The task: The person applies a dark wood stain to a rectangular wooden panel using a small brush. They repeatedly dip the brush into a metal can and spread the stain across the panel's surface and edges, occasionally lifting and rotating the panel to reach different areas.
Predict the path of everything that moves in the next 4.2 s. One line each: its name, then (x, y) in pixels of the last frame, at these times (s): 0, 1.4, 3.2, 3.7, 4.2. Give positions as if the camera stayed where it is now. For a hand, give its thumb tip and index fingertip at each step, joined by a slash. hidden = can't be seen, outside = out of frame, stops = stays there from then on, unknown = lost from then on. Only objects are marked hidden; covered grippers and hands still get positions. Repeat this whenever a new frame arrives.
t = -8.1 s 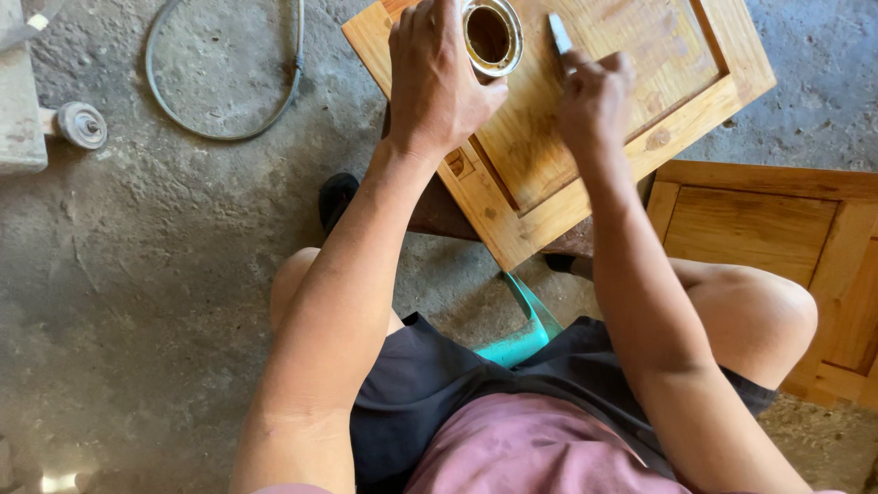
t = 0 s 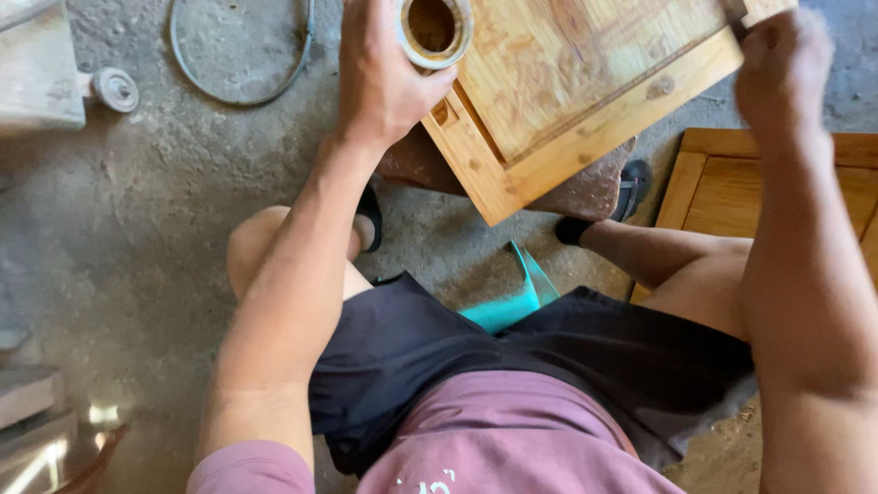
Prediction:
small metal can of stain: hidden (406, 150) hidden hidden outside
narrow metal applicator blade: (737, 21) (446, 146) (482, 68) (449, 108) (428, 117)
right hand: (760, 34)/(750, 42) (478, 142)/(457, 134) (511, 96)/(490, 85) (483, 106)/(466, 97) (464, 117)/(444, 108)

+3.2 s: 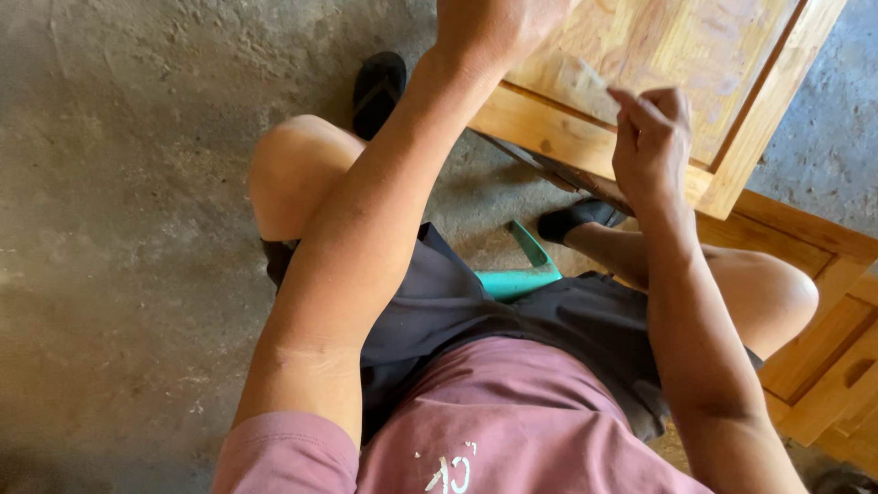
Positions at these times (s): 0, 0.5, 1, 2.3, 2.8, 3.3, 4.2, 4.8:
small metal can of stain: hidden hidden outside (631, 149) (557, 230) (497, 188) (487, 209) (487, 209)
narrow metal applicator blade: (601, 82) (549, 108) (536, 113) (730, 101) (689, 139) (703, 155) (793, 139) (872, 122)
wooden door panel with dark knot: (658, 48) (658, 48) (658, 48) (658, 48) (658, 48) (658, 48) (676, 69) (754, 15)
right hand: (615, 122)/(602, 103) (584, 121)/(573, 105) (573, 128)/(558, 110) (745, 120)/(741, 124) (711, 154)/(706, 159) (719, 172)/(717, 175) (790, 167)/(777, 169) (873, 127)/(859, 137)

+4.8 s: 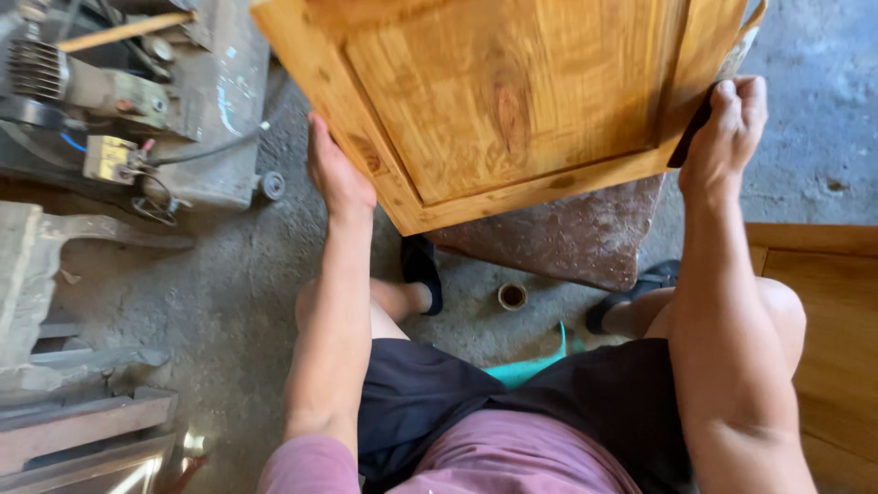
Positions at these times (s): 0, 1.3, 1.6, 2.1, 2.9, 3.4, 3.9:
narrow metal applicator blade: (716, 91) (469, 172) (606, 130) (566, 240) (324, 257) (320, 274) (290, 258)
wooden door panel with dark knot: (510, 89) (524, 140) (512, 129) (519, 167) (503, 192) (491, 193) (494, 199)
left hand: (312, 125)/(334, 98) (258, 161)/(277, 109) (250, 166)/(266, 113) (333, 201)/(291, 158) (372, 225)/(293, 190) (379, 223)/(288, 189) (378, 219)/(293, 188)
right hand: (723, 93)/(716, 104) (469, 181)/(437, 157) (604, 141)/(571, 125) (607, 269)/(591, 252) (383, 281)/(317, 255) (377, 296)/(322, 269) (345, 290)/(293, 265)

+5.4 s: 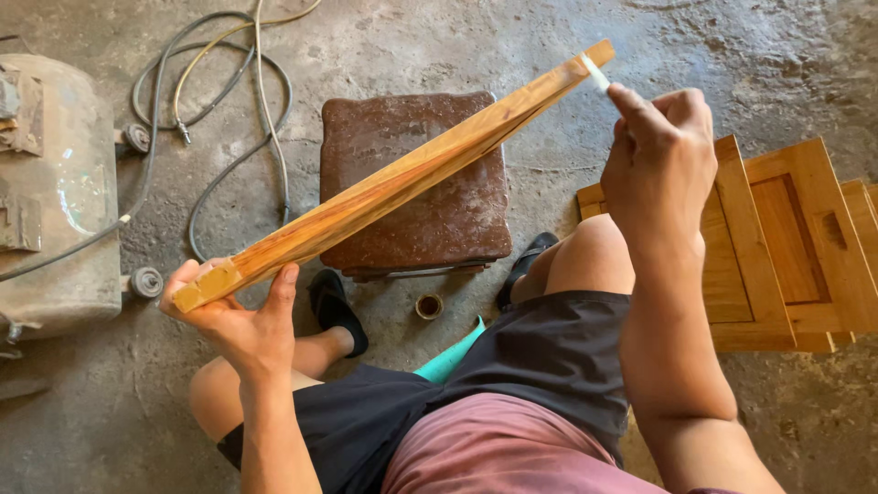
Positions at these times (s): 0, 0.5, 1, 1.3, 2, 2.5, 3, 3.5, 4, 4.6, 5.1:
small metal can of stain: (429, 306) (429, 306) (429, 306) (429, 306) (429, 306) (429, 306) (429, 306) (429, 306) hidden hidden (417, 330)
narrow metal applicator blade: (601, 80) (566, 109) (535, 157) (521, 177) (564, 164) (572, 149) (604, 103) (543, 100) (506, 152) (484, 179) (481, 177)
wooden door panel with dark knot: (405, 178) (406, 172) (371, 166) (360, 174) (366, 171) (374, 192) (420, 192) (398, 151) (393, 177) stops
left hand: (294, 273)/(197, 272) (288, 259)/(192, 257) (214, 209)/(142, 201) (149, 230)/(128, 207) (137, 236)/(149, 196) (174, 262)/(221, 251) (266, 294)/(274, 269) (304, 235)/(288, 209) (416, 302)/(413, 290) (449, 324)/(451, 308) (414, 346)/(430, 312)
right hand: (619, 127)/(604, 101) (602, 128)/(591, 102) (548, 172)/(543, 162) (534, 187)/(533, 182) (567, 163)/(564, 161) (589, 128)/(566, 124) (598, 116)/(585, 116) (539, 115)/(537, 118) (515, 155)/(517, 157) (499, 175)/(502, 176) (498, 181)/(493, 181)

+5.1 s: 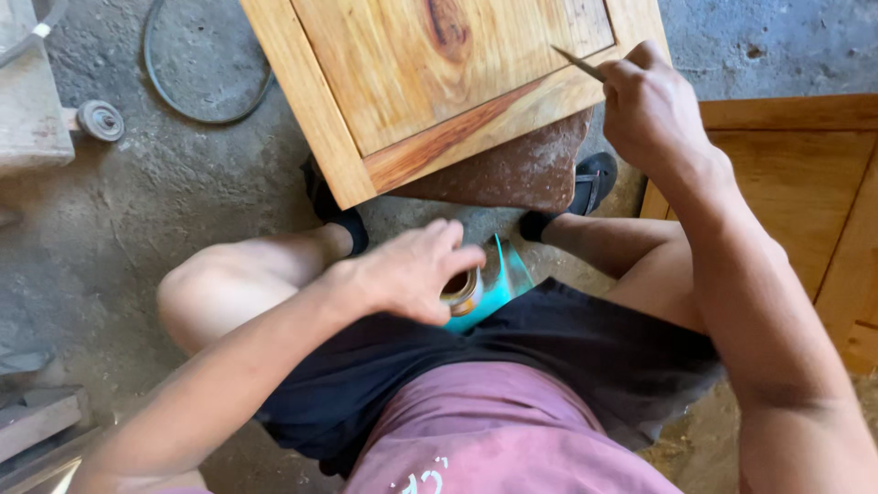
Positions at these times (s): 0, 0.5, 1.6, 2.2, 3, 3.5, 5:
small metal can of stain: (460, 287) (426, 92) (467, 101) (431, 74) stops
narrow metal applicator blade: (586, 67) (557, 122) (480, 111) (528, 137) (541, 133) (568, 96) (585, 102)
left hand: (449, 299)/(473, 259) (439, 113)/(419, 46) (475, 116)/(461, 55) (458, 98)/(410, 46) (458, 100)/(412, 46) (458, 100)/(415, 45) (467, 103)/(412, 49)
right hand: (612, 82)/(600, 78) (569, 156)/(555, 130) (517, 120)/(511, 115) (550, 170)/(537, 144) (548, 170)/(541, 148) (587, 125)/(578, 101) (611, 118)/(602, 99)

